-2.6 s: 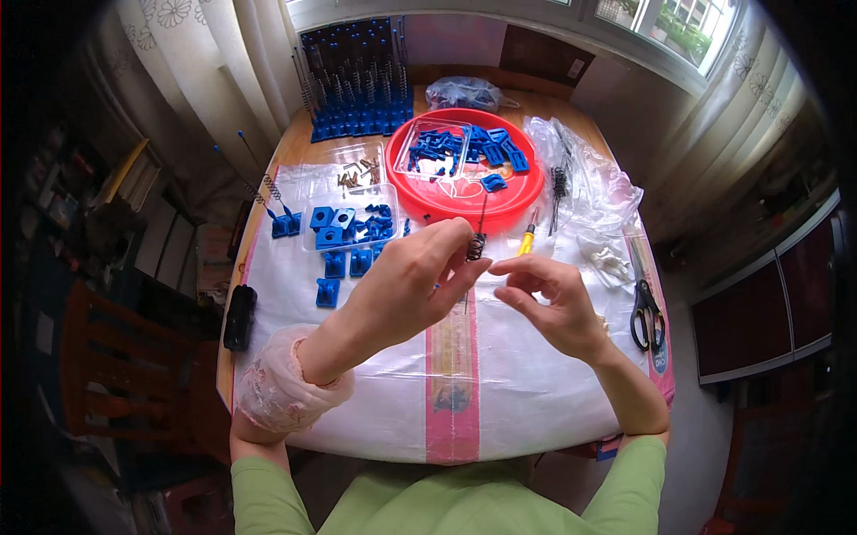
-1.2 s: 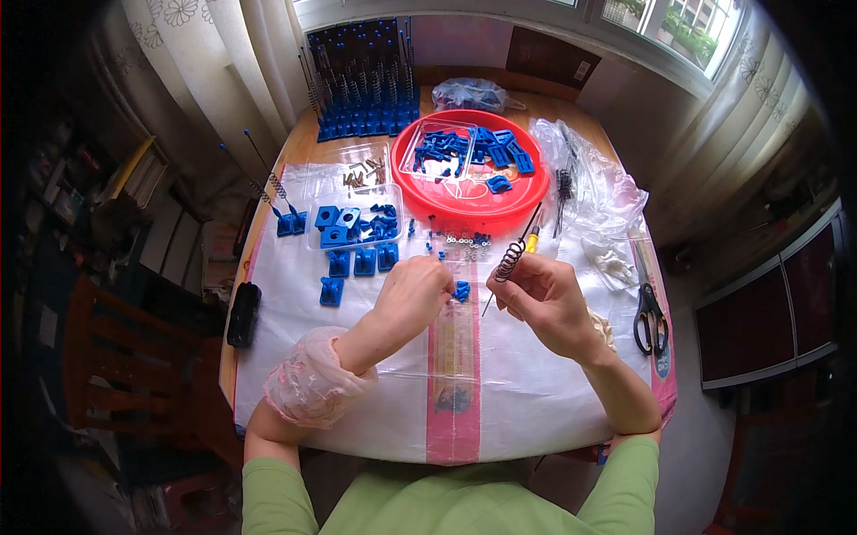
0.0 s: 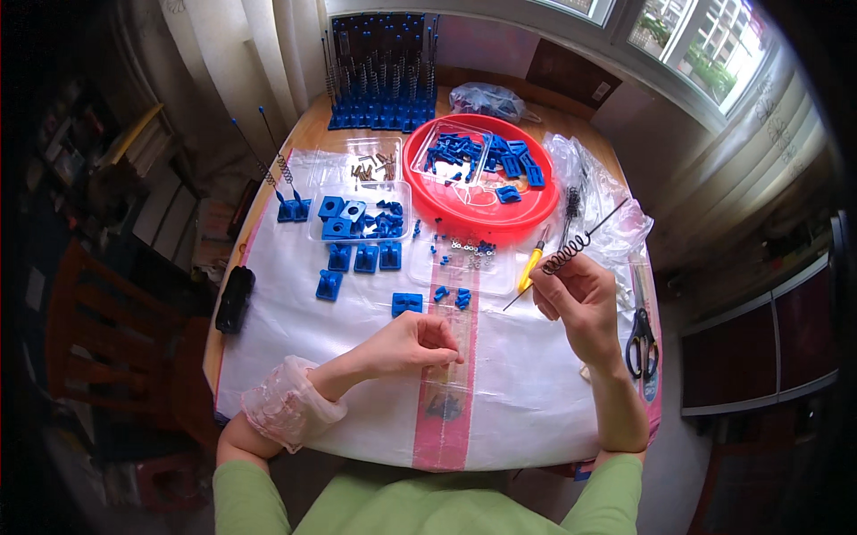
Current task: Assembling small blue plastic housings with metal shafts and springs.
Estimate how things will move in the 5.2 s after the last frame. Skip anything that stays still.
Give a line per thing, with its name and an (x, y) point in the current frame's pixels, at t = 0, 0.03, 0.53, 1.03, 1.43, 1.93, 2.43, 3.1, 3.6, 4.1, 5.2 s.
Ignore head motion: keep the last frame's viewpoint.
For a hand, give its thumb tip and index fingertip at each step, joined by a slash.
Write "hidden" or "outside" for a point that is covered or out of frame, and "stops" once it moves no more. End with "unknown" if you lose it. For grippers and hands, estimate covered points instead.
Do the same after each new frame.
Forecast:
black coiled spring rod: (565, 254) (564, 256) (567, 249) (565, 274) (546, 286) (533, 294) (532, 293) (532, 292) (534, 292) (556, 286) (526, 283)
tiny blue plastic end cap: hidden hidden (465, 336) (461, 331) (462, 333) (463, 333) (463, 334) (461, 333) (462, 333) (451, 318) (452, 322)
left hand: (455, 359)/(454, 356) (455, 359)/(454, 356) (461, 339)/(466, 336) (452, 327)/(462, 330) (454, 328)/(465, 331) (453, 328)/(465, 333) (454, 329)/(465, 334) (454, 327)/(464, 335) (454, 327)/(464, 335) (444, 313)/(456, 322) (444, 314)/(456, 327)
right hand: (535, 276)/(532, 276) (536, 276)/(533, 276) (537, 268)/(533, 269) (526, 291)/(520, 286) (512, 301)/(505, 299) (502, 310)/(495, 308) (501, 310)/(493, 307) (500, 308)/(493, 304) (501, 307)/(495, 304) (517, 300)/(511, 297) (493, 298)/(487, 294)

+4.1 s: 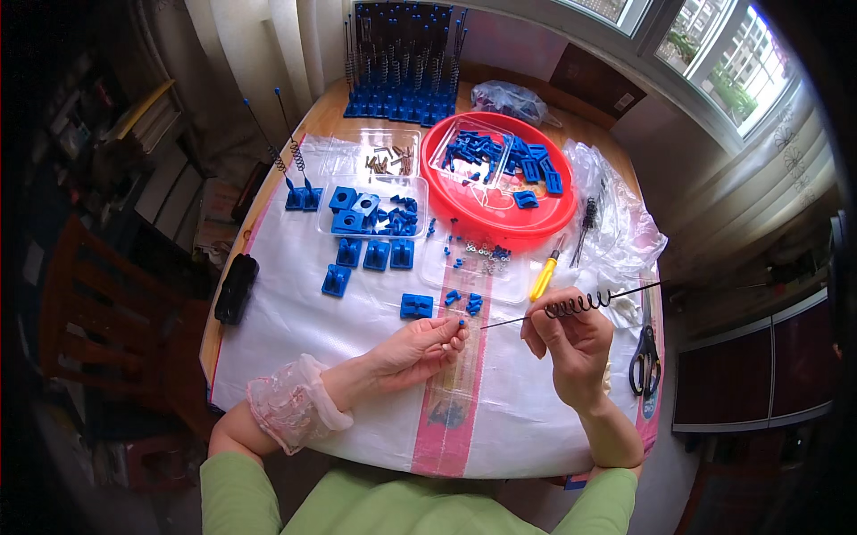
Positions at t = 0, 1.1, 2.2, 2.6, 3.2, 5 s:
black coiled spring rod: (577, 304) (546, 297) (545, 297) (544, 297) (548, 300) (541, 302)
right hand: (537, 315)/(530, 311) (511, 310)/(504, 305) unknown

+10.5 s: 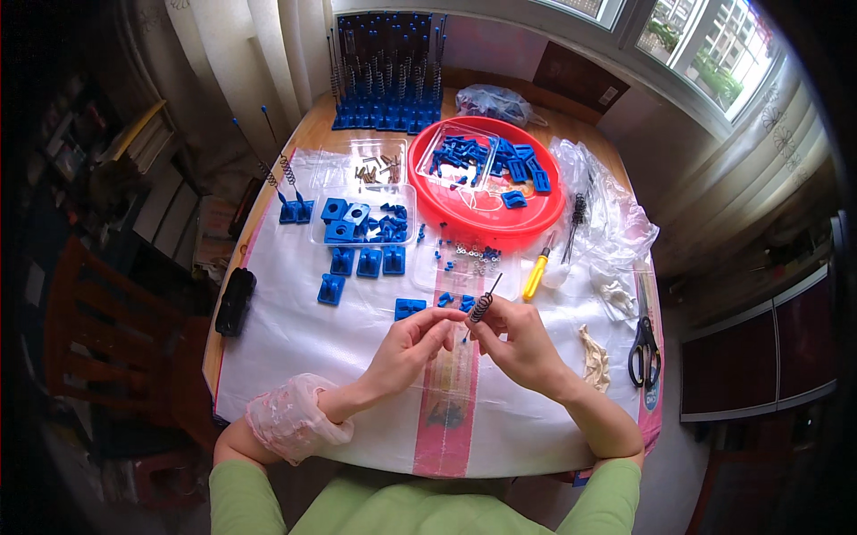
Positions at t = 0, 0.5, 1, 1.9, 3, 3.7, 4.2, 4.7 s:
black coiled spring rod: (481, 306) (485, 303) (480, 310) (489, 312) (486, 310) (488, 313) (487, 311) (492, 322)
crumpled cream rubber glove: (595, 358) (595, 358) (595, 358) (595, 358) (493, 344) (487, 339) (483, 343) (482, 347)
left hand: (447, 323)/(464, 315) (436, 312)/(461, 309) (465, 334)/(475, 301) (475, 331)/(476, 315) (470, 332)/(472, 310) (470, 333)/(470, 315) (470, 333)/(470, 317) (469, 338)/(474, 320)
right hand: (473, 323)/(473, 320) (475, 320)/(476, 319) (477, 326)/(474, 322) (565, 332)/(572, 315) (481, 335)/(482, 330) (474, 340)/(477, 329) (473, 346)/(473, 336) (474, 348)/(479, 343)

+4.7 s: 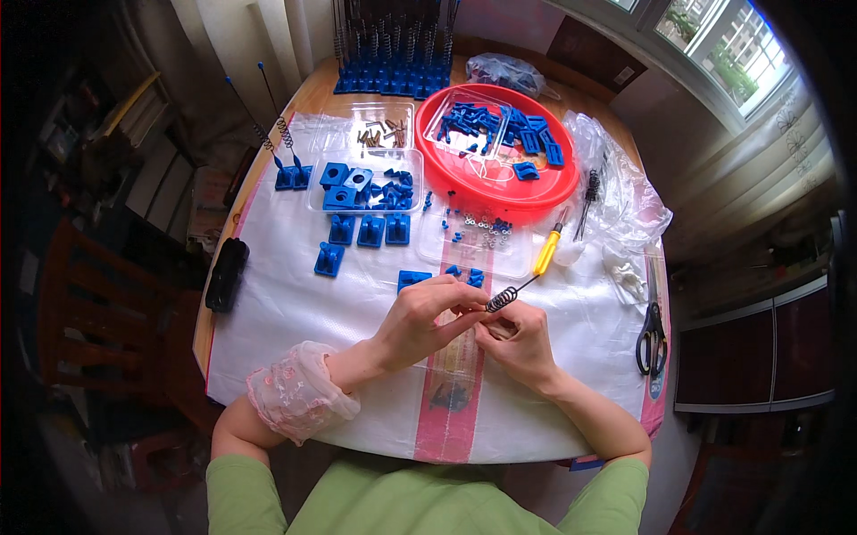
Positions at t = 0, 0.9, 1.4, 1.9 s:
black coiled spring rod: (502, 300) (486, 292) stops
crumpled cream rubber glove: (498, 329) (525, 319) stops
right hand: (481, 327)/(486, 321) (494, 304)/(495, 298) (492, 310)/(492, 300) (497, 311)/(492, 303)

